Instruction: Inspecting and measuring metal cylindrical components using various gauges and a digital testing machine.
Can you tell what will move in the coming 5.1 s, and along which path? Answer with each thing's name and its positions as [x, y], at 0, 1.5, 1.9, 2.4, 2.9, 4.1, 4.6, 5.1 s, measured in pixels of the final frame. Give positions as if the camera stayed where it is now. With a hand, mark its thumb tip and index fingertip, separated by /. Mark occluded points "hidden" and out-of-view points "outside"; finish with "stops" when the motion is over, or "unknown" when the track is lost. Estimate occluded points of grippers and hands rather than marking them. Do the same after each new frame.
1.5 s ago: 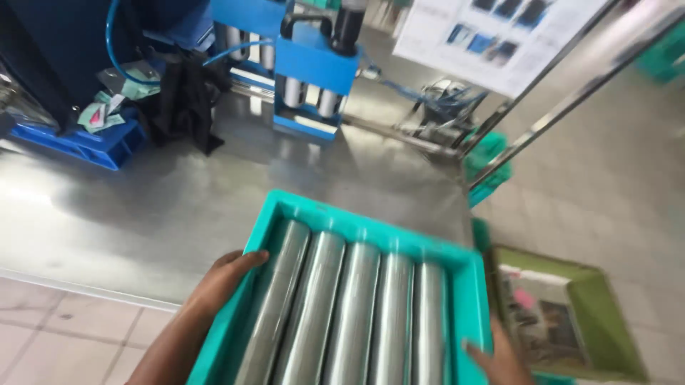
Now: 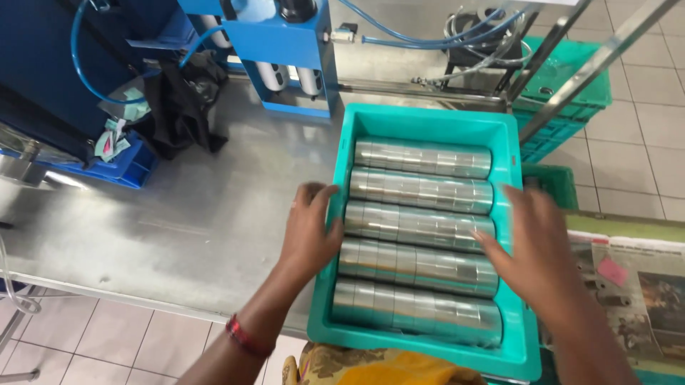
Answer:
steel ring: hidden hidden hidden hidden hidden hidden [286, 206] [244, 187]
left hand: [337, 221]/[335, 188] [363, 248]/[375, 232] [347, 252]/[344, 239] [364, 228]/[366, 205] [349, 225]/[372, 204] [331, 238]/[357, 222] [287, 193]/[286, 195] [260, 197]/[259, 184]
right hand: [473, 239]/[494, 189] [387, 234]/[380, 203] [369, 235]/[372, 201] [371, 233]/[370, 196] [373, 232]/[381, 204] [377, 235]/[377, 199] [392, 241]/[373, 229] [394, 238]/[398, 225]

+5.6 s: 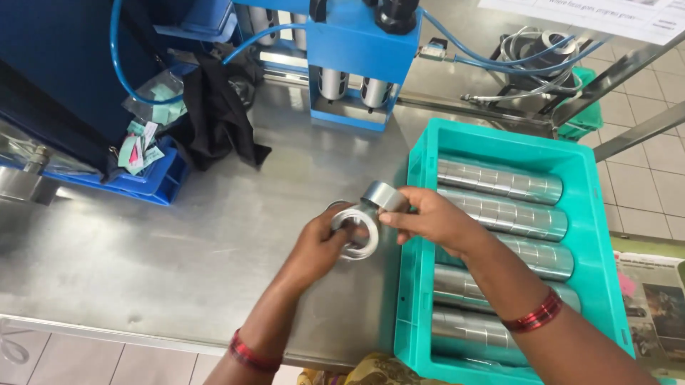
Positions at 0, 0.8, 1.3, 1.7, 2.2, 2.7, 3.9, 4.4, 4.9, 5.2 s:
steel ring: [338, 211] [338, 211] [300, 198] [274, 181] stops
steel ring: [385, 199] [350, 204] [337, 201] [311, 179] stops
steel ring: [354, 233] [319, 244] [305, 233] [294, 224] [291, 223] [290, 228] hidden hidden [293, 206] [293, 206]
steel ring: hidden hidden [487, 241] [339, 239] [333, 234] [330, 237] [324, 203] stops
steel ring: hidden hidden [501, 242] [339, 223] [371, 197] [370, 163] stops
steel ring: hidden hidden hidden hidden hidden hidden [350, 256] [329, 259] [315, 257] [277, 248]
steel ring: hidden hidden hidden hidden hidden hidden [556, 256] [454, 247] [369, 240] [380, 257]
left hand: [351, 233]/[355, 206] [321, 266]/[330, 241] [337, 239]/[331, 207] [298, 224]/[297, 208] [308, 248]/[311, 231] [337, 247]/[334, 218] [323, 223]/[310, 189] [323, 225]/[322, 196] [325, 282]/[308, 271] [292, 272]/[282, 251]
right hand: [385, 219]/[381, 216] [497, 244]/[469, 240] [511, 268]/[498, 249] [355, 252]/[353, 242] [391, 211]/[383, 202] [532, 275]/[529, 273] [369, 269]/[353, 259] [554, 261]/[551, 259] [378, 241]/[362, 225] [375, 233]/[365, 222]

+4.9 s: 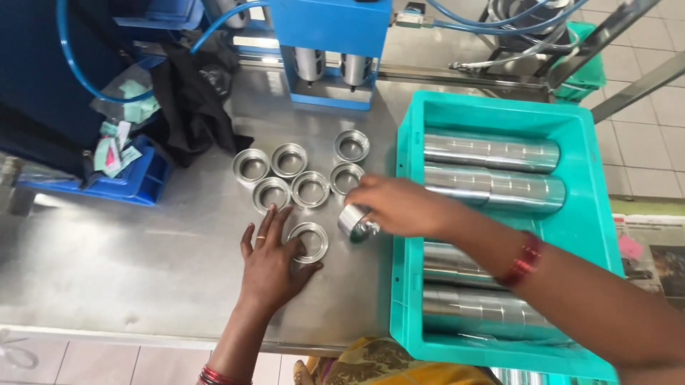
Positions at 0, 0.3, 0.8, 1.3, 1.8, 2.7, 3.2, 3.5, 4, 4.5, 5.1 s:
steel ring: [307, 243] [267, 237] [278, 231] [278, 231] [278, 231] [278, 231] [278, 231] [278, 231] [278, 231] [244, 211] [253, 208]
steel ring: [359, 222] [388, 200] stops
steel ring: hidden hidden hidden [487, 218] [489, 210] [310, 268] [316, 226] stops
steel ring: hidden hidden hidden [506, 224] [502, 212] [377, 260] [357, 222] stops
steel ring: hidden hidden hidden hidden [465, 206] [312, 261] [312, 270] [289, 268] [287, 267] [246, 250] [250, 247]
steel ring: hidden hidden hidden hidden hidden hidden hidden hidden [367, 282] [372, 258] [372, 258]
steel ring: hidden hidden hidden hidden hidden hidden hidden [473, 252] [377, 275] [322, 274] [295, 265]
left hand: [318, 268]/[301, 258] [284, 259]/[273, 239] [463, 245]/[467, 217] [509, 226]/[478, 185] [476, 204]/[474, 187] [314, 297]/[324, 297] [303, 299]/[330, 285] [289, 296]/[311, 270] [290, 292]/[293, 226] [274, 252]/[261, 208] [352, 280]/[361, 252]
right hand: [369, 223]/[351, 208] [365, 216]/[355, 205] [499, 256]/[515, 220] [507, 250]/[515, 208] [504, 230]/[508, 190] [374, 284]/[368, 257] [483, 258]/[493, 235] [468, 252]/[477, 225] [372, 300]/[371, 261] [334, 301]/[310, 291] [447, 239]/[450, 221]

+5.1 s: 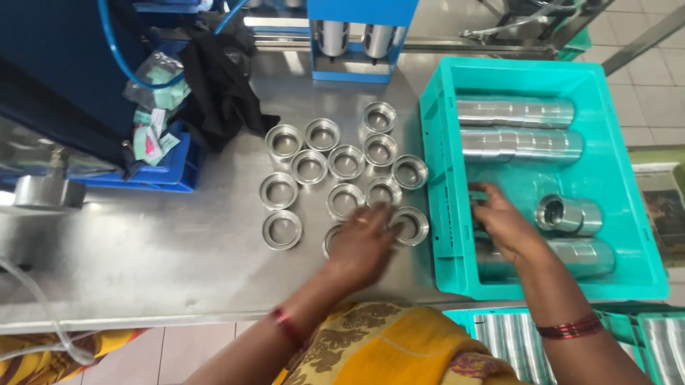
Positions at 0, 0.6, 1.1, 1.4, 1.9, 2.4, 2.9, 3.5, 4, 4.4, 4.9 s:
steel ring: [321, 136] [321, 136] [321, 136] [321, 136] [321, 136] [321, 136] [321, 136] [321, 136] [321, 136] [321, 136] [297, 129]
steel ring: [379, 117] [379, 117] [379, 117] [379, 117] [379, 117] [379, 117] [379, 117] [379, 117] [379, 117] [372, 112] [333, 126]
steel ring: [380, 150] [380, 150] [380, 150] [380, 150] [380, 150] [380, 150] [380, 150] [380, 150] [380, 150] [377, 151] [351, 169]
steel ring: [410, 172] [410, 172] [410, 172] [410, 172] [410, 172] [410, 172] [410, 172] [410, 172] [410, 172] [410, 172] [385, 182]
steel ring: [346, 201] [346, 201] [346, 201] [346, 201] [346, 201] [346, 201] [343, 202] [288, 200] [275, 206] [266, 210] [266, 210]
steel ring: [281, 230] [281, 230] [281, 230] [281, 230] [281, 230] [281, 230] [281, 230] [219, 233] [212, 228] stops
steel ring: [409, 226] [400, 272] [378, 283] [363, 278] [363, 278] [363, 278] [361, 281] [284, 278] [270, 279] stops
steel ring: [340, 242] [340, 242] [340, 242] [345, 234] [326, 241] [337, 240] [333, 242] [258, 237] hidden hidden hidden
steel ring: [474, 212] [425, 215] [403, 235] [404, 234] [317, 251] stops
steel ring: hidden hidden hidden hidden hidden hidden [477, 209] [383, 264] [392, 228] [386, 233] [376, 235]
steel ring: hidden hidden hidden hidden hidden hidden [497, 222] [372, 257] [347, 262] [351, 268] [350, 269]
left hand: [388, 250]/[394, 223] [399, 279]/[393, 260] [367, 274]/[372, 260] [333, 266]/[341, 244] [305, 246]/[311, 236] [316, 256]/[313, 227] [356, 275]/[352, 217] [276, 274]/[290, 215] [312, 222]/[318, 172] [390, 162]/[393, 129] [350, 178]/[349, 140]
right hand: [469, 205]/[468, 188] [440, 213]/[433, 182] [409, 250]/[404, 220] [426, 230]/[410, 212] [554, 214]/[585, 194] [552, 195]/[560, 182] [517, 219]/[476, 185] [381, 249]/[357, 228] [366, 257]/[355, 239] [357, 250]/[386, 198] [347, 260]/[367, 200]

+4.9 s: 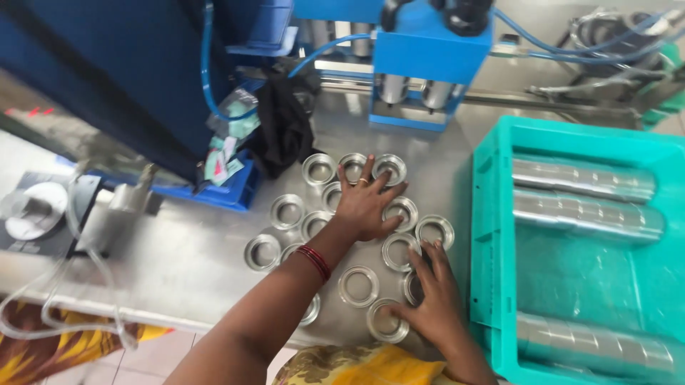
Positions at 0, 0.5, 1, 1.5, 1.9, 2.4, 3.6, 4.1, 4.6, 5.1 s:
steel ring: [353, 169] [287, 196] [260, 200] stops
steel ring: hidden hidden [274, 224] [255, 238] stops
steel ring: [389, 170] [324, 195] [294, 206] stops
steel ring: [400, 214] [351, 231] [324, 220] stops
steel ring: [287, 212] [287, 212] [287, 212] [287, 212] [197, 263] [173, 227] [62, 213] [90, 211] [115, 208] [84, 265]
steel ring: [435, 232] [396, 241] [399, 226] [361, 237] stops
steel ring: [418, 287] [392, 283] [387, 264] [350, 279] stops
steel ring: [387, 320] [366, 313] [361, 291] [316, 309] stops
left hand: [398, 222]/[402, 184] [352, 238]/[342, 203] [291, 288]/[296, 244] [167, 307]/[174, 300] [102, 327]/[109, 317] [75, 314]/[87, 303] [20, 289]/[26, 285] outside outside outside
right hand: [384, 306]/[413, 248] [371, 304]/[374, 267] [367, 283]/[381, 245] [248, 270]/[254, 244] [192, 288]/[198, 242] [144, 242]/[187, 217] [61, 215]/[36, 194] [84, 218]/[81, 196] [93, 211]/[133, 202] [70, 263]/[116, 244]

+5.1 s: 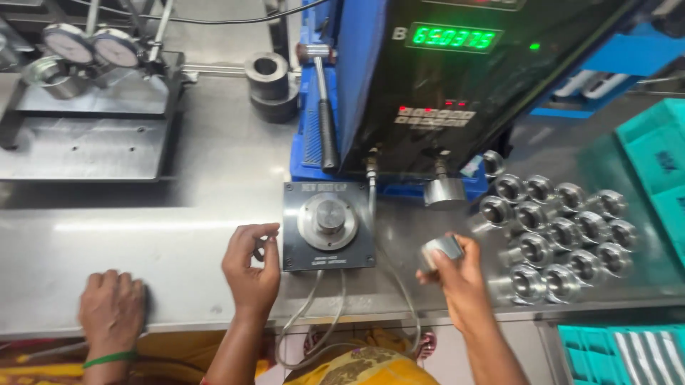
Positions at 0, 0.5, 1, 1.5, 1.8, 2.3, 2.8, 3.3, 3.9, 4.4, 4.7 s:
steel ring: [442, 252] [339, 218] [350, 217] [346, 216] [346, 216] [346, 216] [341, 222] [333, 215] [342, 213] [347, 216] [347, 216]
steel ring: [534, 249] [534, 249] [506, 237] [472, 244] [454, 215] [460, 208] [454, 208] [450, 201] [454, 202] [465, 203] [470, 216]
left hand: [271, 240]/[276, 228] [272, 254]/[273, 240] [372, 252]/[340, 195] [279, 220]/[274, 200] [292, 240]/[289, 222] [290, 241]/[290, 230] [369, 249]/[332, 191] [334, 228]/[305, 176] [364, 244]/[335, 173] [456, 227]/[452, 188] [464, 223]/[462, 194]
right hand: [435, 251]/[452, 232] [324, 243]/[338, 184] [487, 236]/[496, 229] [459, 249]/[488, 230] [427, 223]/[476, 213] [448, 211]/[478, 206] [455, 211]/[468, 202] [447, 205]/[453, 201] [445, 203]/[451, 201] [472, 221]/[480, 196] [465, 227]/[481, 202]

